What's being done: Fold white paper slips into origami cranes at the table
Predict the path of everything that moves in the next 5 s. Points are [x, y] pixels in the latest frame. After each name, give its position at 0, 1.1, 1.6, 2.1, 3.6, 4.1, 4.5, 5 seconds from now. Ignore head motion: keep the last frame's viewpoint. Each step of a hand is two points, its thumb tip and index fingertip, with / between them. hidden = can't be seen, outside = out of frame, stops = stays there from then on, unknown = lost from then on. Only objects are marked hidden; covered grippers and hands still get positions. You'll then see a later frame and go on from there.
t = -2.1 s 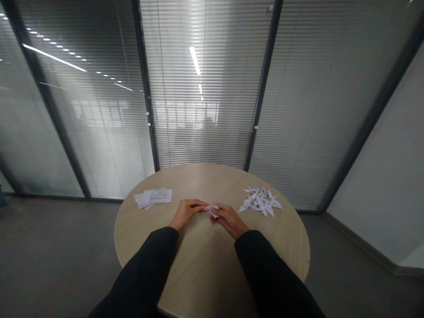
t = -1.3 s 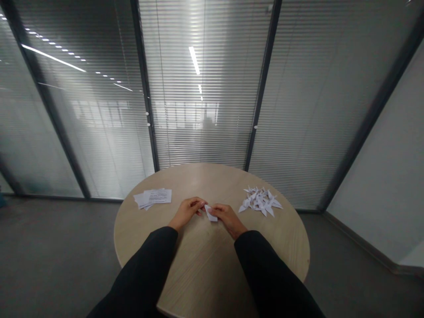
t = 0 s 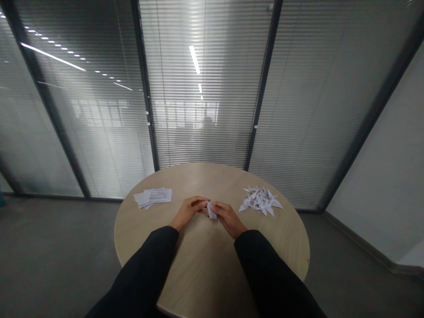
left hand: [208, 202]/[210, 201] [204, 197]/[208, 199] [207, 203]/[207, 202] [207, 203]/[206, 203] [202, 200]/[200, 198] [207, 206]/[204, 197] [207, 209]/[206, 202] [209, 215]/[207, 206]

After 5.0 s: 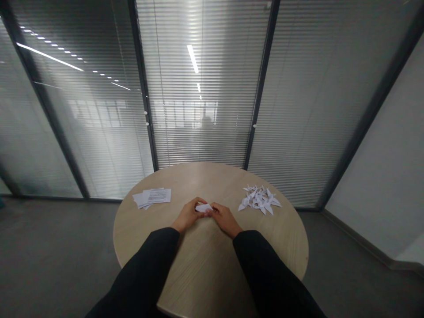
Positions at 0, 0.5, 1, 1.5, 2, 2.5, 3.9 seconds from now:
folded white paper slip: [203, 208] [206, 218] [204, 209] [203, 214] [203, 212] [204, 212] [200, 205]
left hand: [208, 215]/[206, 206] [209, 213]/[210, 215] [206, 203]/[206, 206] [207, 206]/[207, 208] [205, 203]/[205, 206] [204, 201]/[204, 204] [198, 195]/[197, 198]
right hand: [207, 210]/[207, 214] [207, 215]/[208, 219] [208, 207]/[207, 212] [207, 210]/[207, 216] [205, 212]/[206, 216] [204, 210]/[204, 219] [199, 214]/[201, 222]

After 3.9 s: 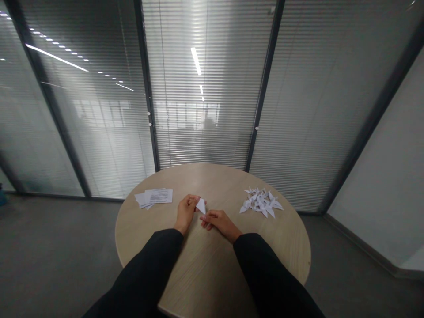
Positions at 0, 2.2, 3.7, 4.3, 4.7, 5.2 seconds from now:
folded white paper slip: [201, 207] [210, 212] [211, 212] stops
right hand: [201, 216]/[202, 223] [210, 207]/[212, 207] [211, 206]/[212, 213] [210, 208]/[209, 208] [212, 206]/[214, 212] [213, 204]/[214, 207]

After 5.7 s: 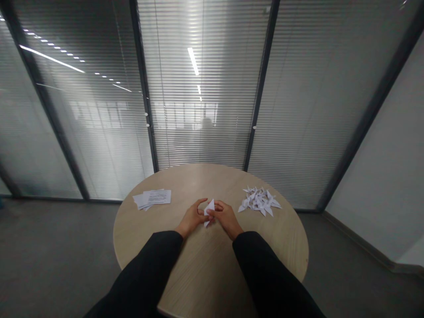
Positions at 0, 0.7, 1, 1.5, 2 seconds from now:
left hand: [214, 218]/[207, 200] [215, 222]/[211, 206] [216, 222]/[212, 213] [216, 226]/[214, 221] [213, 211]/[210, 220]
right hand: [208, 211]/[208, 205] [211, 207]/[213, 203] stops

